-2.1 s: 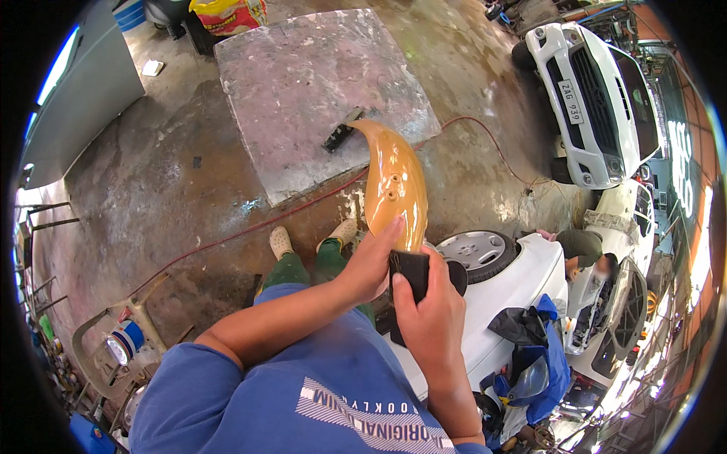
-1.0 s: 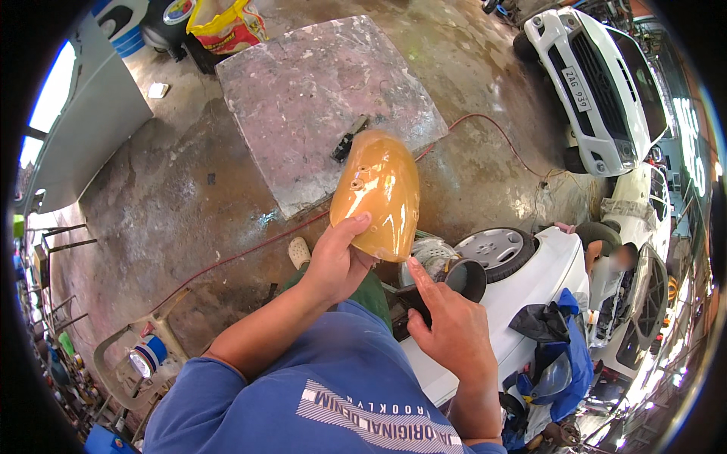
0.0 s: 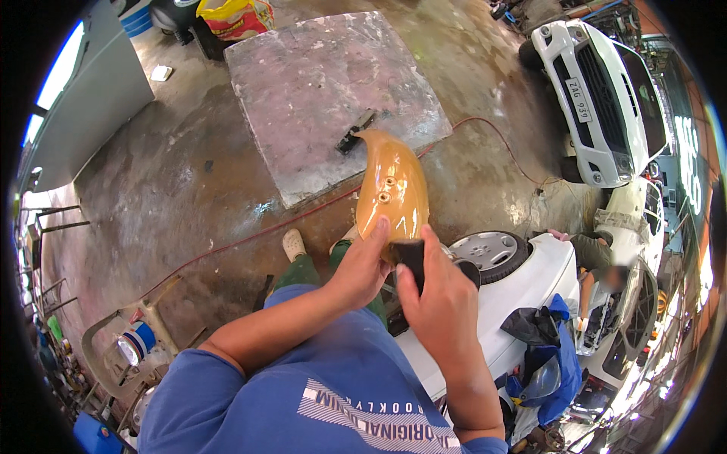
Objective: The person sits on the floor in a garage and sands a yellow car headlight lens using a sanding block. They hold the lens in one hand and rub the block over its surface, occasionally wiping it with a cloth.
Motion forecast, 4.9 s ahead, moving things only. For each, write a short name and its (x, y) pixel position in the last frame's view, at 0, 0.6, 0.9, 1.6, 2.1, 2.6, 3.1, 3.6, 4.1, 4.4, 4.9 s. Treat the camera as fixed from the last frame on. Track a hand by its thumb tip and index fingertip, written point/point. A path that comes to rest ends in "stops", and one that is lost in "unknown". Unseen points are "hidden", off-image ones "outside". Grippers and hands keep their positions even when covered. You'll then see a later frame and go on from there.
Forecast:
black sanding block: (409, 261) (410, 278) (412, 274) (401, 268) (404, 301) (395, 299) (406, 301) (422, 277) (406, 266) (422, 244) (383, 290)
black sandpaper sheet with yellowish backing: (409, 261) (410, 278) (412, 274) (401, 268) (404, 301) (395, 299) (406, 301) (422, 277) (406, 266) (422, 244) (383, 290)
left hand: (379, 217)/(404, 211) (371, 213)/(394, 208) (370, 210)/(391, 204) (373, 214)/(393, 206) (374, 214)/(396, 207) (370, 211)/(397, 205) (364, 208)/(387, 201) stops
right hand: (407, 270)/(428, 229) (413, 286)/(429, 242) (420, 285)/(425, 241) (412, 279)/(407, 239) (413, 310)/(410, 260) (406, 310)/(393, 263) (410, 312)/(412, 265) (420, 289)/(436, 252) (411, 277)/(416, 242) (427, 257)/(437, 224) (389, 302)/(378, 253)

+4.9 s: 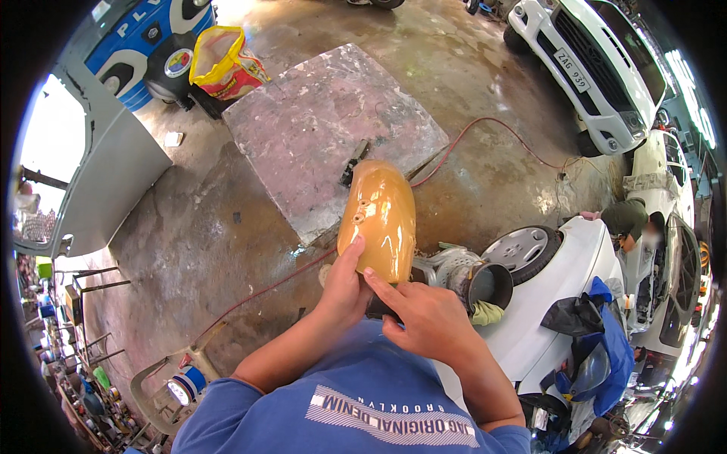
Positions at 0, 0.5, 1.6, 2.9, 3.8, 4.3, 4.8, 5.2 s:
glossy yellow curved cover: (378, 220) (376, 219) (385, 201) (319, 206) (246, 226) (267, 202) (287, 183) (306, 176)
black sanding block: (383, 306) (398, 313) hidden (461, 211) (315, 163) (311, 154) stops
black sandpaper sheet with yellowish backing: (383, 306) (398, 311) hidden (451, 213) (322, 153) (379, 156) (434, 201) (433, 206)
left hand: (359, 237)/(377, 228) (355, 234)/(377, 223) (350, 214)/(361, 198) (265, 255)/(281, 216) (200, 269)/(224, 240) (215, 244)/(238, 212) (238, 214)/(252, 197) (258, 203)/(274, 189)
right hand: (393, 317)/(371, 273) (409, 322)/(387, 282) (477, 281)/(477, 285) (446, 213)/(448, 211) (315, 151)/(323, 152) (384, 146)/(385, 149) (436, 195)/(436, 193) (440, 199)/(439, 197)

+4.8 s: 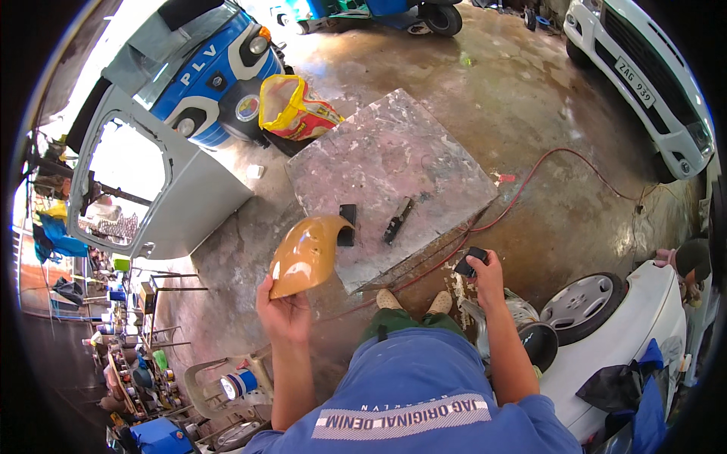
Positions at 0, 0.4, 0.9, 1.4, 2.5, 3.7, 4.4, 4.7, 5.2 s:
glossy yellow curved cover: (307, 255) (318, 253) (326, 252) (338, 242) (285, 259) (290, 231) (301, 247) stops
black sandpaper sheet with yellowish backing: (470, 262) (465, 269) (472, 260) (498, 229) (308, 247) (403, 286) (335, 268) (335, 277) (324, 278)
left hand: (266, 278)/(277, 266) (278, 274)/(290, 264) (285, 274)/(307, 256) (301, 260)/(323, 240) (282, 299)/(254, 263) (292, 248)/(282, 216) (323, 280)/(309, 247) (319, 278)/(316, 249) (318, 274)/(314, 246)
right hand: (472, 256)/(474, 254) (472, 262)/(473, 260) (484, 248)/(483, 239) (509, 219)/(498, 213) (298, 235)/(299, 223) (408, 287)/(416, 258) (320, 258)/(340, 254) (324, 268)/(343, 268) (313, 269)/(334, 270)

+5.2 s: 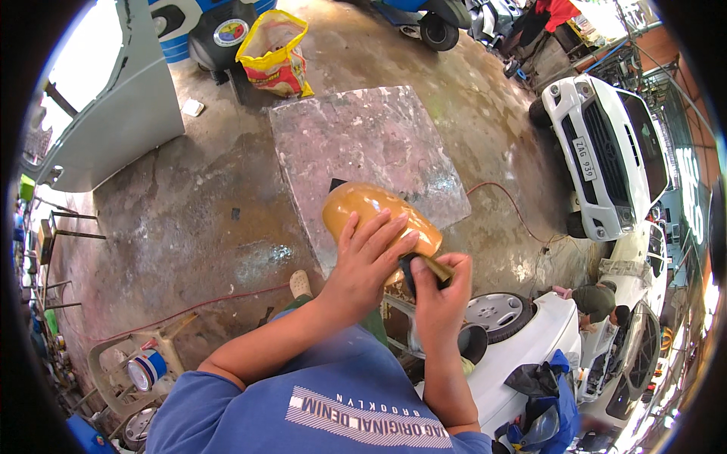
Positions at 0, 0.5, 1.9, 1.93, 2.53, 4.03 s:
black sandpaper sheet with yellowish backing: (425, 271) (427, 264) (420, 276) (425, 273) (433, 297) (429, 280)
right hand: (416, 261)/(435, 264) (417, 256)/(436, 258) (417, 262)/(423, 267) (420, 258)/(426, 264) (426, 287)/(445, 253) (414, 269)/(428, 270)

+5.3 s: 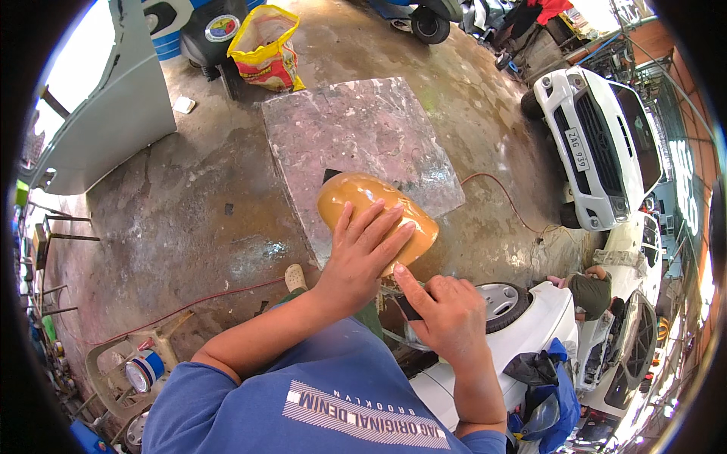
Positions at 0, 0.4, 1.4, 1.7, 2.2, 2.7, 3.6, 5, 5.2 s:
glossy yellow curved cover: (376, 218) (371, 219) (363, 186) (344, 173) (373, 181) (386, 186) (367, 206) (309, 191) (310, 198)
black sandpaper sheet with yellowish backing: (409, 308) (437, 286) (429, 344) (464, 334) hidden hidden hidden hidden hidden
small dark sandpaper piece: hidden hidden (503, 419) (503, 419) (491, 427) (493, 375) (445, 330) hidden hidden
left hand: (386, 257)/(411, 227) (377, 257)/(407, 230) (323, 174)/(347, 127) (314, 150)/(327, 112) (332, 160)/(356, 127) (353, 175)/(373, 142) (340, 219)/(358, 185) (278, 169)/(295, 166) (275, 210)/(274, 195)
right hand: (412, 308)/(399, 271) (439, 295)/(425, 248) (435, 346)/(435, 346) (473, 359)/(472, 364) (477, 424)/(475, 433) (488, 382)/(491, 380) (434, 333)/(435, 330) (320, 195)/(325, 160) (301, 214)/(306, 175)

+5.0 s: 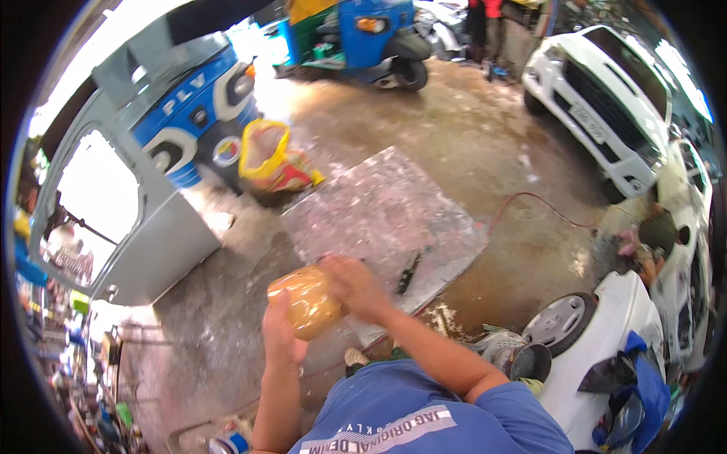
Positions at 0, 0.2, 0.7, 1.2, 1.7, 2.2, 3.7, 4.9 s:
glossy yellow curved cover: (309, 300) (314, 303) (322, 320) (327, 332) (304, 335) (316, 342) (330, 336) (326, 338)
black sanding block: (352, 281) (352, 281) (352, 281) (352, 281) (346, 281) (359, 290) (371, 276) (371, 276)
left hand: (279, 291)/(294, 282) (287, 319)/(288, 307) (302, 352)/(293, 335) (307, 368)/(298, 352) (265, 395)/(254, 377) (273, 393)/(266, 378) (305, 371)/(298, 356) (299, 371)/(292, 357)
right hand: (327, 296)/(323, 267) (313, 315)/(308, 285) (333, 305)/(327, 283) (338, 297)/(336, 282) (349, 271)/(337, 258) (373, 290)/(367, 277) (351, 299)/(346, 284) (350, 295)/(342, 294)

